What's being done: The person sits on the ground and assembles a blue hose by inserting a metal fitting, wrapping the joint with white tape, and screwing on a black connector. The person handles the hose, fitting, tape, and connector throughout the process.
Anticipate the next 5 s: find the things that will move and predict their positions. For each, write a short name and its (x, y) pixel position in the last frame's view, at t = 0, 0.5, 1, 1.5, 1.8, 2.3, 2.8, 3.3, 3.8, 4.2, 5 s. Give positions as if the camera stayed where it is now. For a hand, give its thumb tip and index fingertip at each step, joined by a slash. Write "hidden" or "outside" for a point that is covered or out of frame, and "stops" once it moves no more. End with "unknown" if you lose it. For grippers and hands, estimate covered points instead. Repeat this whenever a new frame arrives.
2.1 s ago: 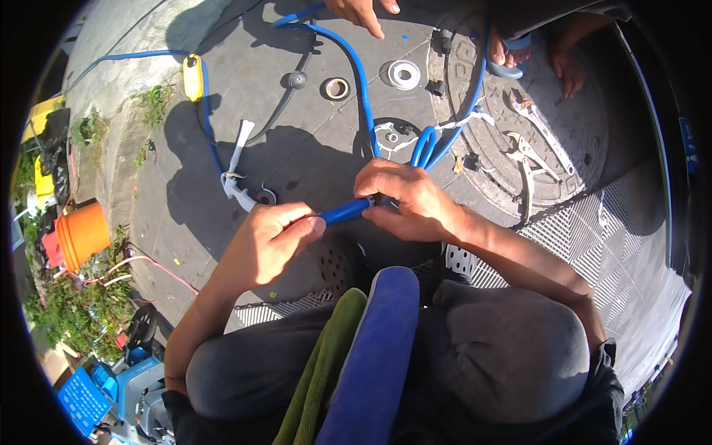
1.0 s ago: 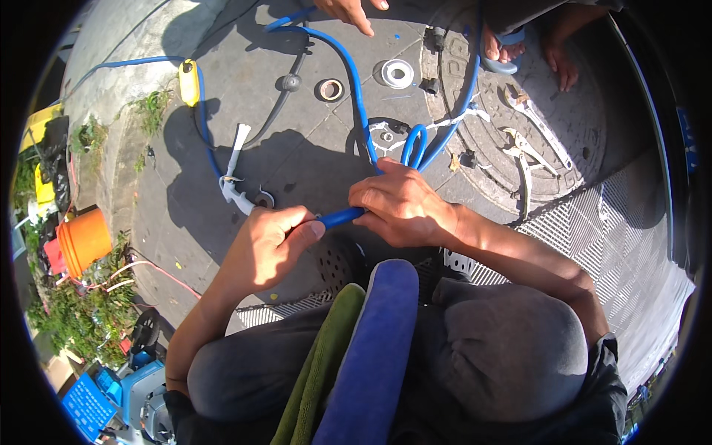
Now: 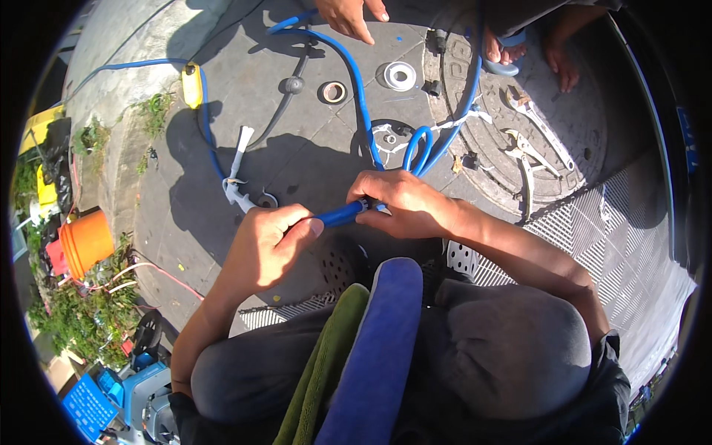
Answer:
blue hose: (338, 215) (337, 208) (330, 212) (329, 205) (326, 212) (311, 200) (325, 208) (346, 209) (316, 243) (353, 232) (346, 211)
black and grey hose connector: hidden hidden hidden hidden hidden hidden hidden hidden (264, 258) (279, 262) (286, 237)
small metal hose clamp: (364, 205) (366, 199) (357, 205) (355, 195) (353, 202) (336, 188) (346, 203) (340, 217) (335, 231) (330, 243) (310, 229)
black connector nut: (375, 205) (371, 204) (367, 203) (366, 201) (365, 200) hidden hidden hidden hidden hidden (399, 189)
left hand: (315, 223)/(306, 237) (311, 215)/(308, 234) (310, 219)/(303, 231) (306, 215)/(302, 232) (305, 219)/(299, 229) (293, 208)/(288, 221) (312, 219)/(307, 216) (340, 210)/(341, 219) (347, 231)/(342, 251) (330, 238)/(335, 261) (310, 221)/(318, 242)
right hand: (365, 219)/(357, 200) (364, 210)/(357, 193) (354, 225)/(349, 204) (360, 207)/(352, 187) (351, 223)/(349, 202) (337, 208)/(337, 197) (359, 206)/(349, 188) (344, 221)/(331, 194) (362, 238)/(364, 224) (382, 232)/(378, 218) (391, 211)/(383, 193)

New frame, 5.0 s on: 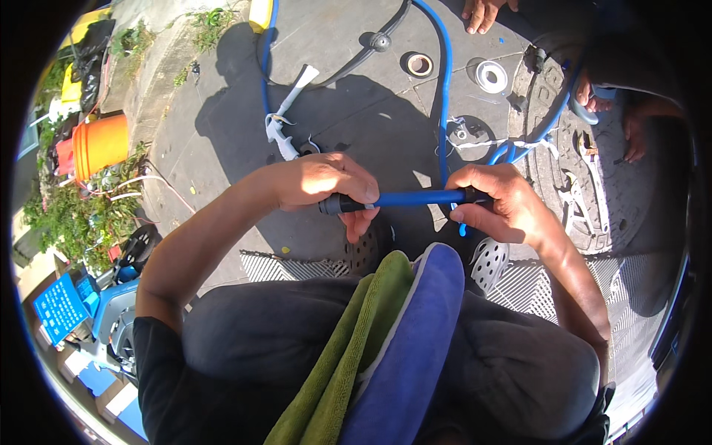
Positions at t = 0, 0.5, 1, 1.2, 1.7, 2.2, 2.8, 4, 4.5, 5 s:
blue hose: (414, 198) (409, 195) (455, 201) (398, 199) (432, 196) (440, 175) (446, 191) (428, 180) (424, 197) (420, 189)
black and grey hose connector: (339, 204) (340, 200) (330, 198) (327, 198) (339, 196) (345, 186) (407, 188) (387, 177) (399, 193) (396, 180)
small metal hose clamp: (369, 204) (361, 198) (364, 197) (365, 197) (368, 196) (374, 183) hidden hidden hidden hidden
black connector nut: (474, 196) (459, 197) (471, 196) (476, 196) (487, 195) (463, 192) (426, 188) (406, 177) (407, 194) (403, 182)
left hand: (375, 196)/(372, 219) (367, 185)/(368, 207) (443, 203)/(425, 210) (438, 202)/(418, 213) (409, 195)/(388, 212) (403, 173)/(384, 200) (393, 195)/(395, 181) (376, 152)/(367, 171) (387, 159)/(369, 174) (383, 139)/(365, 160)
right hand: (457, 214)/(456, 193) (451, 212)/(455, 184) (427, 207)/(434, 173) (433, 215)/(439, 178) (464, 204)/(461, 193) (468, 195)/(467, 175) (422, 209)/(420, 178) (407, 200)/(411, 163) (404, 220)/(411, 181) (407, 174)/(403, 171)

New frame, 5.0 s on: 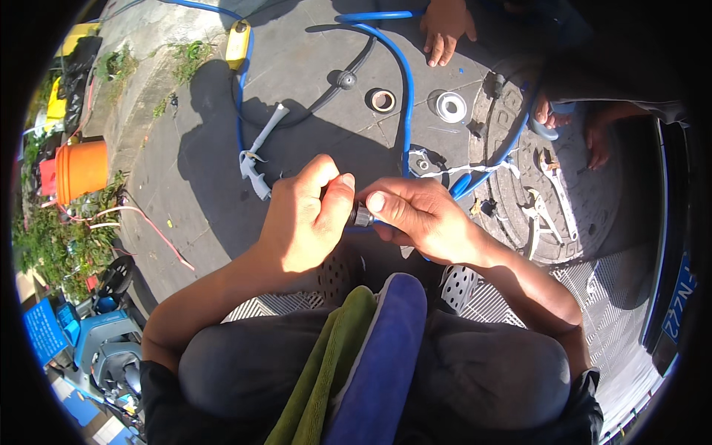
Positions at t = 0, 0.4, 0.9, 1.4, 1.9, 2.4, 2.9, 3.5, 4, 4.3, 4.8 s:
blue hose: (379, 221) (380, 221) (381, 221) (382, 221) (380, 213) (377, 206) (401, 227) (392, 212) (390, 221) (405, 218) (406, 222)
black and grey hose connector: (358, 215) (357, 207) (350, 208) (357, 213) (357, 203) (356, 203) (375, 217) (369, 208) (366, 212) (372, 210) (399, 225)
black connector nut: (364, 216) (361, 213) (358, 209) (360, 215) (361, 209) (362, 204) (380, 218) (375, 209) (373, 214) (390, 213) (389, 216)
left hand: (345, 178)/(330, 198) (348, 173)/(331, 194) (338, 171)/(326, 196) (343, 171)/(324, 196) (343, 168)/(331, 192) (341, 166)/(332, 192) (360, 180)/(345, 197) (352, 170)/(345, 194) (355, 171)/(345, 192) (368, 180)/(364, 200) (368, 195)/(375, 195)
right hand: (367, 209)/(364, 206) (358, 214)/(368, 209) (354, 229)/(371, 199) (354, 200)/(368, 217) (358, 213)/(369, 203) (362, 229)/(366, 188) (368, 180)/(377, 233) (365, 224)/(379, 201) (376, 199)/(372, 204) (382, 233)/(388, 197) (387, 243)/(395, 208)

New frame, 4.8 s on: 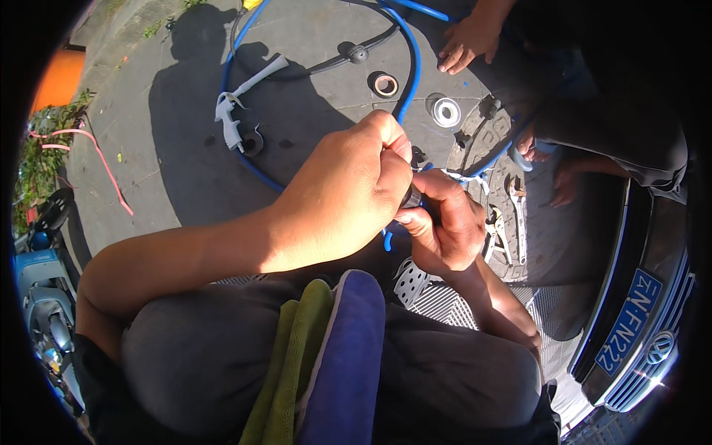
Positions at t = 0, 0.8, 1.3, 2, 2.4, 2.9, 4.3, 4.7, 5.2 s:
blue hose: (415, 196) (416, 202) (419, 218) (417, 212) (406, 202) (407, 205) (416, 236) (402, 242) (437, 182)
black and grey hose connector: (411, 197) (389, 188) (396, 195) (397, 198) (379, 189) (384, 184) (392, 210) (377, 192) (355, 197)
black connector nut: (398, 186) (398, 191) (401, 199) (400, 200) (391, 193) (394, 191) (399, 216) (385, 211) (369, 204)
left hand: (387, 158)/(394, 160) (377, 154)/(388, 157) (385, 157)/(396, 164) (381, 165)/(400, 174) (369, 156)/(382, 160) (375, 153)/(386, 156) (386, 171)/(393, 177) (376, 158)/(387, 164) (352, 163)/(363, 169)
right hand: (389, 214)/(411, 179) (380, 206)/(405, 171) (413, 160)/(390, 218) (404, 157)/(390, 204) (376, 206)/(401, 170) (400, 180)/(389, 174) (409, 180)/(389, 242) (393, 195)/(390, 201) (347, 222)/(374, 187)

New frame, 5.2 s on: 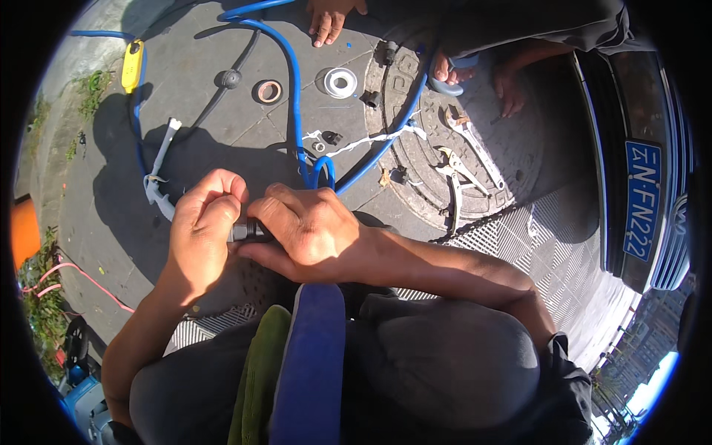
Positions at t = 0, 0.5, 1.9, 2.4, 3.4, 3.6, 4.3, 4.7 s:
blue hose: (323, 172) (310, 268) hidden (271, 255) (265, 235) (266, 236) (273, 240) (257, 243)
black and grey hose connector: (247, 231) (263, 253) (296, 230) (298, 237) (316, 220) (317, 223) (321, 229) (323, 229)
black connector nut: (263, 231) (274, 256) (279, 234) (283, 233) (290, 230) (290, 231) (291, 237) (293, 237)
left hand: (231, 202)/(242, 202) (247, 216)/(251, 220) (289, 244)/(288, 241) (294, 263)/(286, 230) (288, 251)/(283, 228) (288, 253)/(281, 229) (290, 254)/(273, 250) (291, 256)/(281, 248)
right hand: (252, 257)/(257, 214) (261, 219)/(289, 283) (316, 239)/(291, 207) (298, 245)/(305, 234) (315, 237)/(315, 210) (317, 243)/(315, 212) (319, 249)/(317, 217) (321, 247)/(321, 217)

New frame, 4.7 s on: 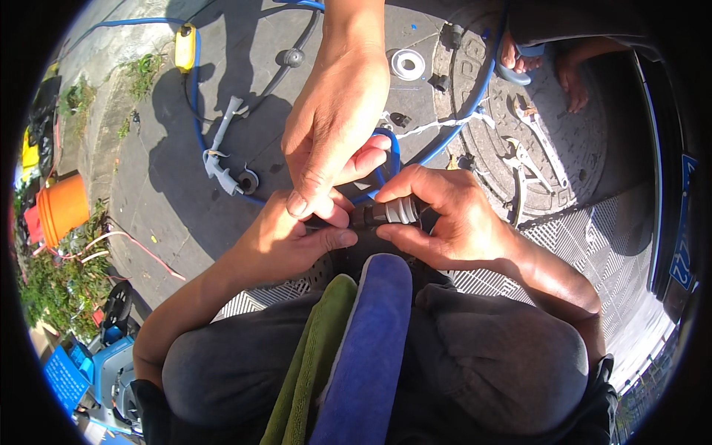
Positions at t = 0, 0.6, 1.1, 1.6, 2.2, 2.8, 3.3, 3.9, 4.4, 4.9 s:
blue hose: (320, 222) (327, 224) (392, 161) (390, 144) (389, 144) (333, 218) (344, 145) (348, 145) (347, 147) (384, 146)
black and grey hose connector: (390, 212) (394, 211) (393, 211) (395, 211) (394, 211) (392, 208) (395, 221) (409, 234) (412, 223) (394, 232)
black connector nut: (358, 218) (361, 216) (360, 217) (360, 216) (359, 215) (359, 213) (357, 226) (353, 229) (349, 232) (331, 232)
left hand: (354, 237)/(344, 229) (353, 237)/(348, 224) (351, 235)/(344, 223) (351, 237)/(349, 219) (351, 235)/(357, 214) (362, 243)/(359, 194) (377, 253)/(370, 217) (358, 237)/(371, 230) (363, 264)/(370, 219) (336, 257)/(337, 217)
right hand: (387, 230)/(389, 200) (392, 229)/(393, 199) (389, 230)/(392, 200) (391, 232)/(392, 200) (389, 231)/(389, 201) (388, 228)/(389, 197) (385, 239)/(380, 206) (397, 246)/(398, 227) (402, 235)/(402, 217) (389, 239)/(363, 228)

